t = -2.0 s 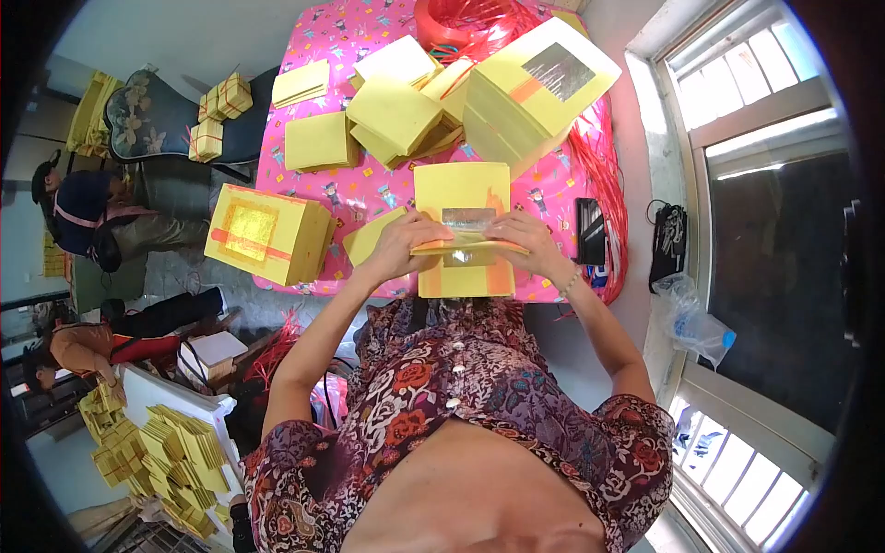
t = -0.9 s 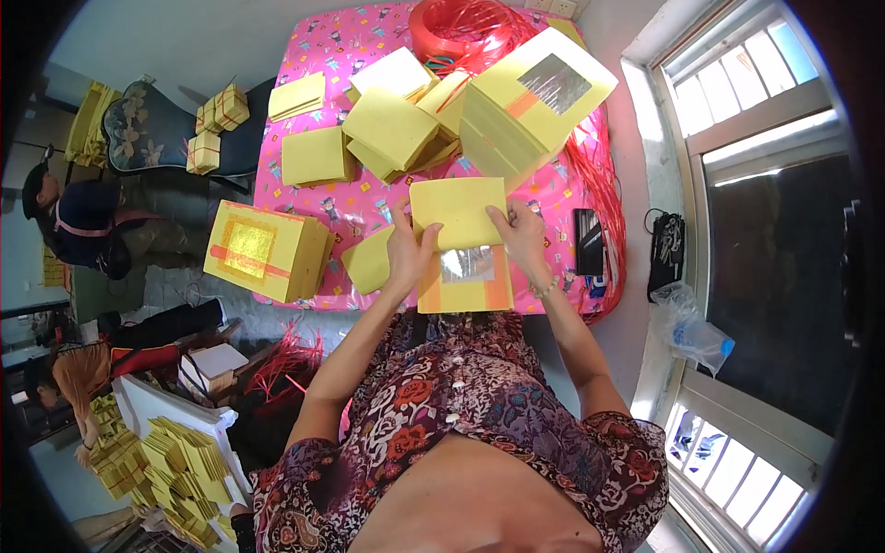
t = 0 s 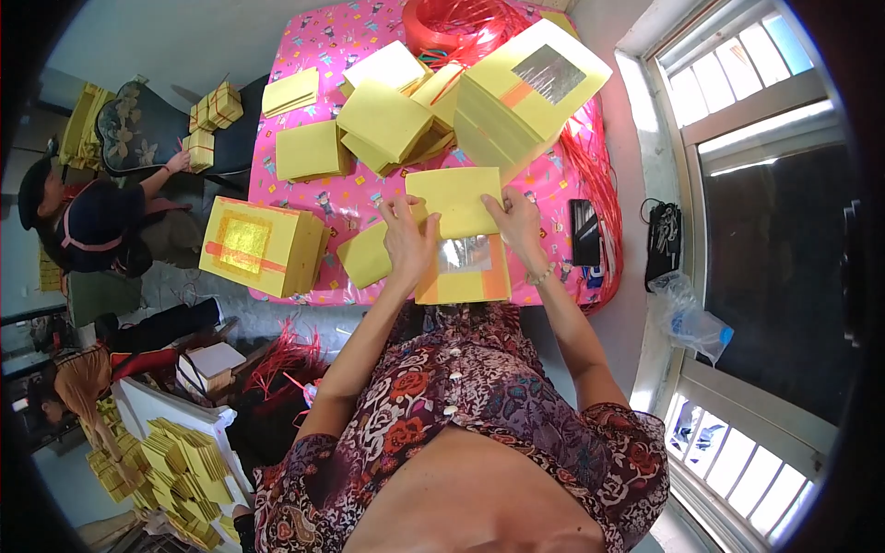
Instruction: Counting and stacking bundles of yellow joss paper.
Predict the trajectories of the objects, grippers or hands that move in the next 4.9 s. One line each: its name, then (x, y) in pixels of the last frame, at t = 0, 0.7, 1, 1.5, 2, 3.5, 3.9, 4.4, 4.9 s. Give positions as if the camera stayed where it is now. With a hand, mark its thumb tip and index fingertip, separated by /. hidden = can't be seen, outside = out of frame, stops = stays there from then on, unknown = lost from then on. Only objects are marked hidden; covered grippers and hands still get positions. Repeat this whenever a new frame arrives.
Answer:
yellow joss paper bundle with silver foil: (454, 202) (453, 201) (455, 196) (456, 199) (454, 202) (454, 197) (381, 199) (377, 244) (372, 244)
left hand: (437, 217)/(411, 201) (457, 226)/(444, 210) (458, 229)/(446, 211) (451, 234)/(447, 209) (431, 236)/(424, 215) (425, 202)/(401, 187) (354, 221)/(349, 204) (357, 260)/(349, 248) (344, 261)/(326, 253)
right hand: (484, 199)/(501, 207) (490, 196)/(508, 196) (471, 227)/(480, 223) (466, 235)/(478, 228) (462, 232)/(478, 224) (471, 228)/(465, 202) (478, 236)/(478, 218) (489, 265)/(487, 257) (479, 291)/(484, 271)

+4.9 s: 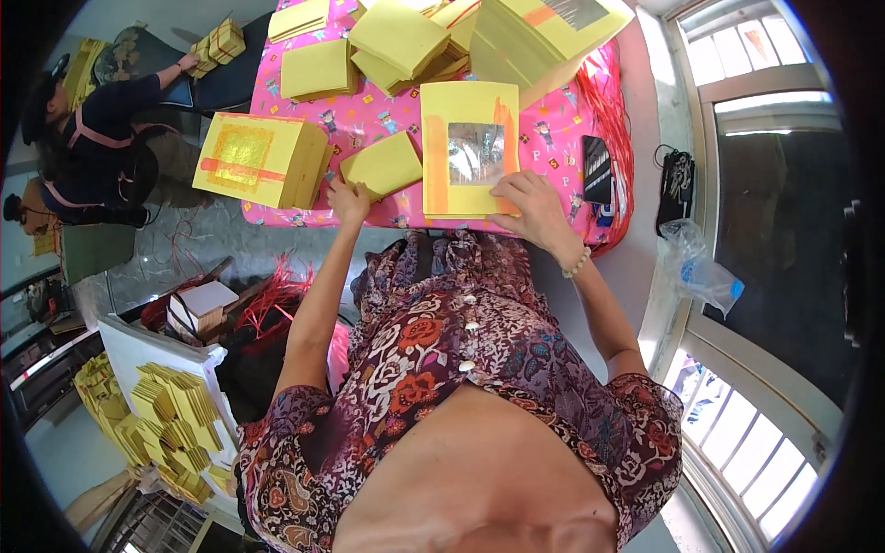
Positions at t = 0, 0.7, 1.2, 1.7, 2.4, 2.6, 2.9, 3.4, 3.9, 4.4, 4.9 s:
yellow joss paper bundle with silver foil: (472, 152) (475, 144) (473, 141) (472, 138) (473, 115) (476, 116) (479, 123) (474, 107) stops
left hand: (351, 186)/(331, 176) (450, 192)/(444, 190) (447, 183)/(442, 187) (447, 184)/(441, 188) (428, 163)/(438, 152) (429, 170)/(443, 156) (437, 175)/(458, 153) (437, 143)/(423, 115) (435, 134)/(413, 104) (436, 134)/(410, 103) (425, 125)/(412, 103)
right hand: (495, 212)/(501, 191) (494, 193)/(498, 190) (486, 181)/(492, 188) (486, 180)/(494, 187) (506, 192)/(489, 143) (504, 180)/(484, 148) (509, 175)/(488, 155) (497, 138)/(503, 127) (498, 131)/(510, 127) stops

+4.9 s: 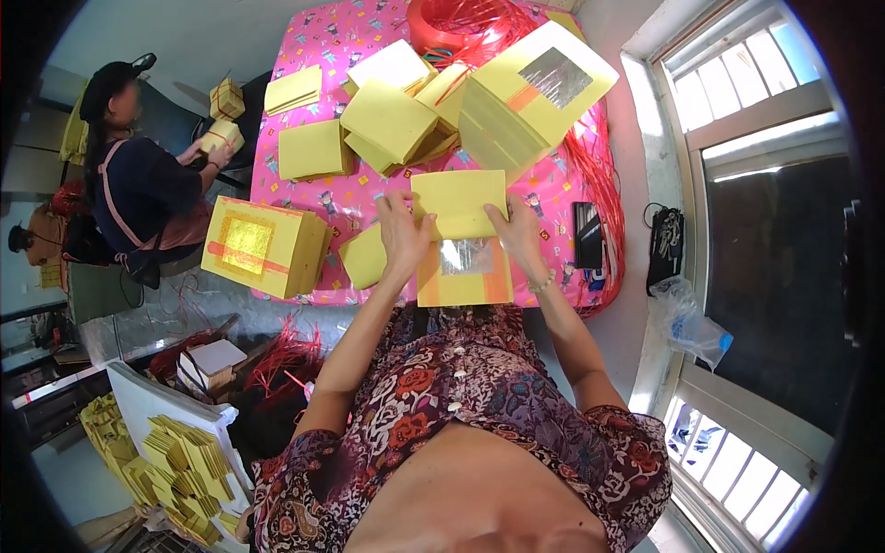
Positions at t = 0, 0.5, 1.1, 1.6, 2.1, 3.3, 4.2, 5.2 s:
yellow joss paper bundle with silver foil: (459, 205) (459, 202) (458, 203) (459, 203) (459, 204) (457, 195) (376, 240) (359, 249)
yellow joss paper bundle with silver foil: (465, 267) (465, 267) (465, 267) (465, 267) (465, 267) (465, 267) (465, 267) (447, 231)
left hand: (420, 210)/(405, 191) (443, 224)/(440, 212) (451, 225)/(440, 211) (453, 229)/(443, 213) (432, 237)/(435, 218) (422, 199)/(414, 189) (354, 260)/(346, 249) (428, 277)/(426, 268)
right hand: (488, 208)/(499, 203) (488, 204)/(499, 199) (488, 203)/(503, 199) (471, 233)/(480, 229) (466, 238)/(479, 232) (462, 232)/(461, 210) (483, 250)/(486, 242) (472, 280)/(478, 272)

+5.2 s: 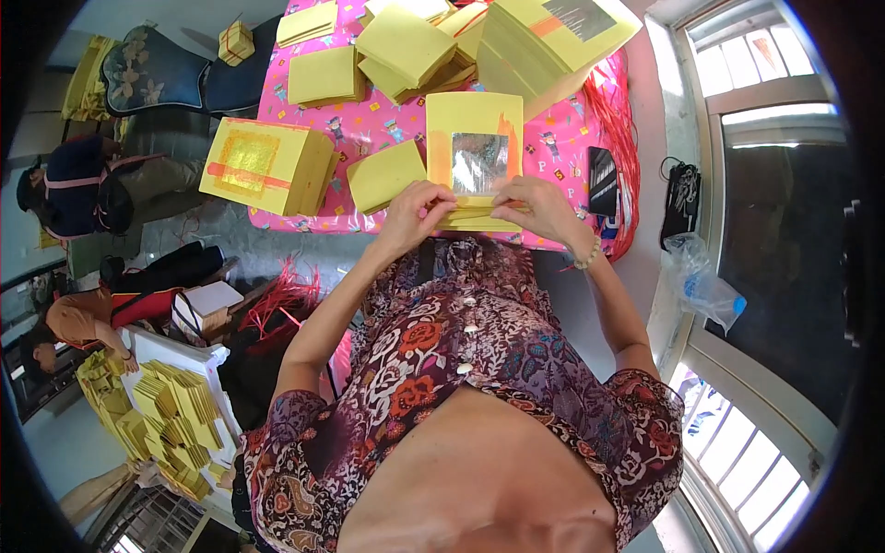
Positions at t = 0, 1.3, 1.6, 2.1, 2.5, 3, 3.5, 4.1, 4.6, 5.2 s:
left hand: (451, 209)/(449, 200) (429, 214)/(440, 192) (423, 212)/(439, 190) (424, 210)/(440, 194) (438, 205)/(441, 193) (438, 202)/(437, 188) (440, 210)/(439, 189) (440, 216)/(439, 189) (426, 191)/(432, 179) (441, 196)/(460, 170)
right hand: (497, 214)/(503, 207) (479, 233)/(481, 196) (478, 228)/(479, 195) (482, 227)/(483, 197) (485, 202)/(492, 198) (482, 188)/(490, 198) (481, 188)/(492, 201) (481, 188)/(495, 200) (502, 214)/(488, 177) (504, 199)/(487, 174)

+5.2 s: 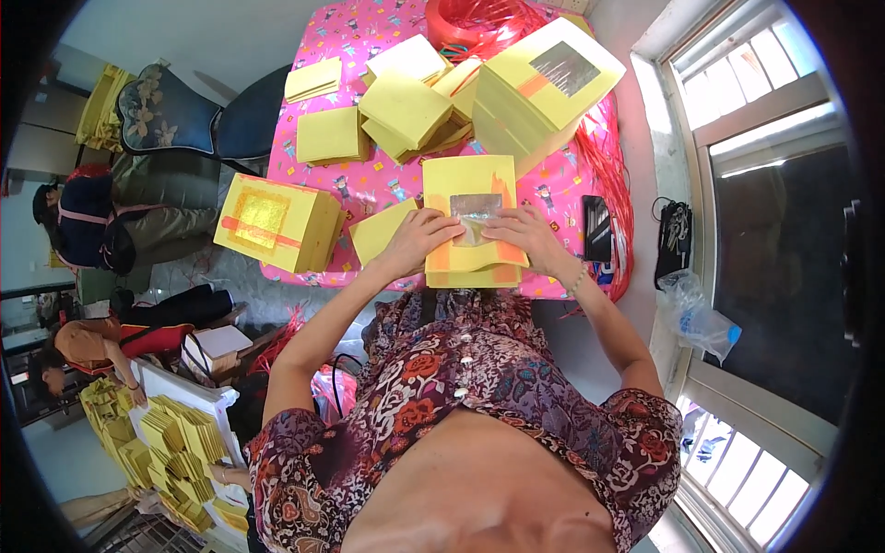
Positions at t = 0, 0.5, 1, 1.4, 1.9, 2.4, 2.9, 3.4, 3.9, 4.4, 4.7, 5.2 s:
yellow joss paper bundle with silver foil: (473, 214) (473, 189) stops
left hand: (445, 252)/(462, 227) (449, 207)/(436, 188) (449, 206)/(422, 177) (449, 208)/(428, 178) (448, 207)/(434, 184) (451, 204)/(445, 187) (465, 218)/(459, 200) (466, 219)/(461, 200) (460, 219)/(456, 200) (443, 222)/(437, 207) (441, 222)/(433, 215) (441, 207)/(432, 188)
right hand: (504, 253)/(487, 230) (499, 198)/(502, 187) (500, 189)/(506, 181) (500, 191)/(507, 187) (500, 189)/(507, 186) (499, 186)/(511, 191) (500, 191)/(514, 187) (483, 215)/(495, 213) (480, 220)/(490, 216) (479, 220)/(490, 216) (478, 220)/(489, 216) (479, 222)/(483, 203)

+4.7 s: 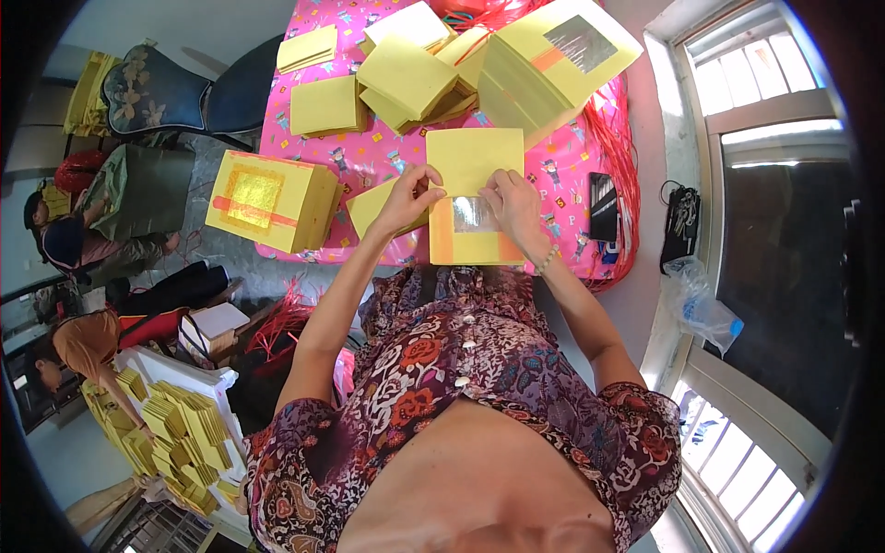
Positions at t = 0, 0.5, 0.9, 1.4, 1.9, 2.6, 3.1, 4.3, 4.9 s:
yellow joss paper bundle with silver foil: (474, 162) (476, 159) (476, 158) (474, 148) (383, 186) (383, 201) (376, 203) stops
yellow joss paper bundle with silver foil: (474, 223) (474, 223) (474, 223) (474, 223) (474, 223) (474, 223) (463, 180) (464, 193) (465, 191)
left hand: (443, 195)/(435, 187) (444, 179)/(435, 159) (447, 166)/(421, 149) (441, 154)/(429, 140) (359, 209)/(353, 194) (359, 224)/(343, 212) (443, 256)/(446, 227) (436, 238)/(437, 229) (441, 235)/(436, 231)
right hand: (482, 193)/(494, 189) (483, 196)/(488, 176) (485, 194)/(488, 172) (485, 186)/(488, 163) (487, 212)/(490, 189) (484, 225)/(488, 201) (483, 238)/(488, 231) (482, 248)/(488, 233) (483, 229)/(492, 225)

